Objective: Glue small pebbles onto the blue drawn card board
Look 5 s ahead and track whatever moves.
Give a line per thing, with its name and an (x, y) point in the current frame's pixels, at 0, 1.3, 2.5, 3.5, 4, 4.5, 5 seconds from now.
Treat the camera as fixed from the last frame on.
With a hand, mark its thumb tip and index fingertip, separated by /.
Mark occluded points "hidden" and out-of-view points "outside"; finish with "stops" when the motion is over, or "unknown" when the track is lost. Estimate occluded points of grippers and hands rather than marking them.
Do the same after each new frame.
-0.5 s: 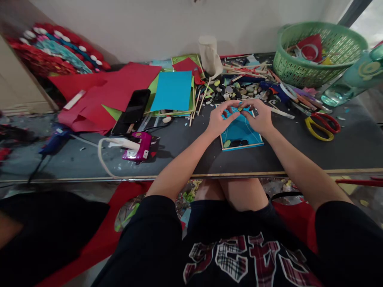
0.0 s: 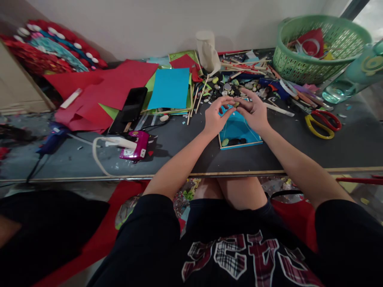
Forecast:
small dark pebble: (237, 104) (237, 107) (249, 131) (251, 138) stops
left hand: (236, 108)/(232, 99) (238, 112)/(237, 104) (229, 107)/(230, 99) (233, 109)/(234, 106) (233, 110)/(236, 109) (233, 111)/(236, 111) (228, 106)/(230, 108)
right hand: (234, 108)/(236, 89) (237, 107)/(237, 103) (248, 133)/(247, 132) (247, 139)/(252, 133) (250, 140)/(248, 138) (250, 141)/(247, 140) (283, 88)/(283, 86)

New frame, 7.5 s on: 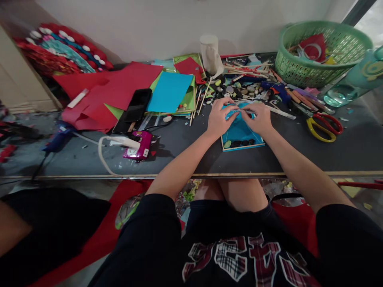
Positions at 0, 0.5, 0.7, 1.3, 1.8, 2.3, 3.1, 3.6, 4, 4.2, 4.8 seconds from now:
white tape roll: (247, 107) (248, 108) (248, 108) (253, 110) (291, 83) (289, 94) stops
left hand: (238, 111)/(236, 107) (238, 111)/(238, 111) (238, 112)/(238, 113) (238, 114)/(239, 115) (237, 109)/(237, 111) (233, 113)/(236, 110) (223, 101)/(227, 93) (232, 106)/(237, 105) (248, 135)/(252, 134) (252, 139)/(260, 141) (256, 143)/(260, 145)
right hand: (241, 111)/(240, 114) (242, 114)/(242, 117) (242, 115)/(243, 116) (242, 116)/(243, 117) (275, 90)/(275, 94) (237, 109)/(237, 109) (249, 99)/(248, 104) stops

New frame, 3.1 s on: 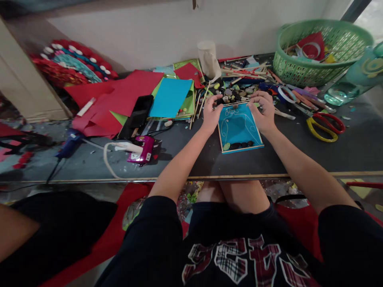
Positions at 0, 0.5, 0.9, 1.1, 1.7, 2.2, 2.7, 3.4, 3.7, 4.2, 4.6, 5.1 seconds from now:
small dark pebble: (251, 143) (251, 143) (251, 143) (251, 143) (254, 141) (235, 110) (236, 110) (237, 111) (237, 111) (237, 114) (238, 114) (237, 109)
left hand: (222, 103)/(226, 95) (231, 108)/(236, 106) (247, 136)/(252, 134) (251, 140)/(260, 142) (255, 144)/(260, 146) (235, 104)/(237, 111) (237, 102)/(238, 114) (236, 104)/(239, 115) (238, 105)/(239, 114) (239, 111)/(240, 116) (240, 112)/(241, 117) (238, 113)/(238, 105)
right hand: (247, 101)/(247, 105) (249, 102)/(249, 105) (250, 102)/(249, 103) (249, 101)/(249, 103) (248, 101)/(248, 103) (252, 103)/(247, 106) (236, 111)/(240, 113) (238, 109)/(240, 111) (237, 110)/(240, 111) (236, 115)/(238, 115) (239, 113)/(239, 115) (239, 113)/(244, 103)

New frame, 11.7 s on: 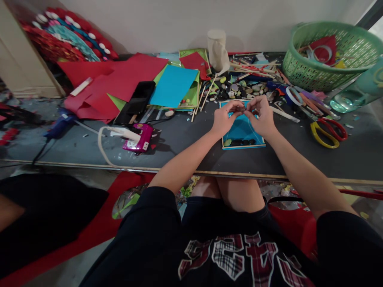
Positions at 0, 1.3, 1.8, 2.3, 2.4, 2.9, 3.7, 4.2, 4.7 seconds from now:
left hand: (239, 112)/(243, 109) (233, 113)/(238, 117) stops

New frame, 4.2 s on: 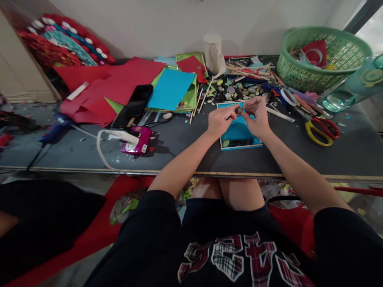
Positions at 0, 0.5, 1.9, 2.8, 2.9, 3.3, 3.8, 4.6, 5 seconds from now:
left hand: (230, 112)/(234, 120) (229, 112)/(234, 119) (230, 112)/(233, 120) (231, 113)/(234, 121) (231, 113)/(234, 121) (229, 112)/(233, 120) (230, 112)/(234, 120) (237, 111)/(232, 114) (237, 105)/(238, 103)
right hand: (239, 114)/(247, 104) (239, 114)/(246, 106) (238, 114)/(246, 105) (239, 115)/(244, 109) (239, 115)/(245, 109) (238, 113)/(248, 103) (238, 114)/(246, 106) (250, 103)/(254, 97) (249, 107)/(245, 97)

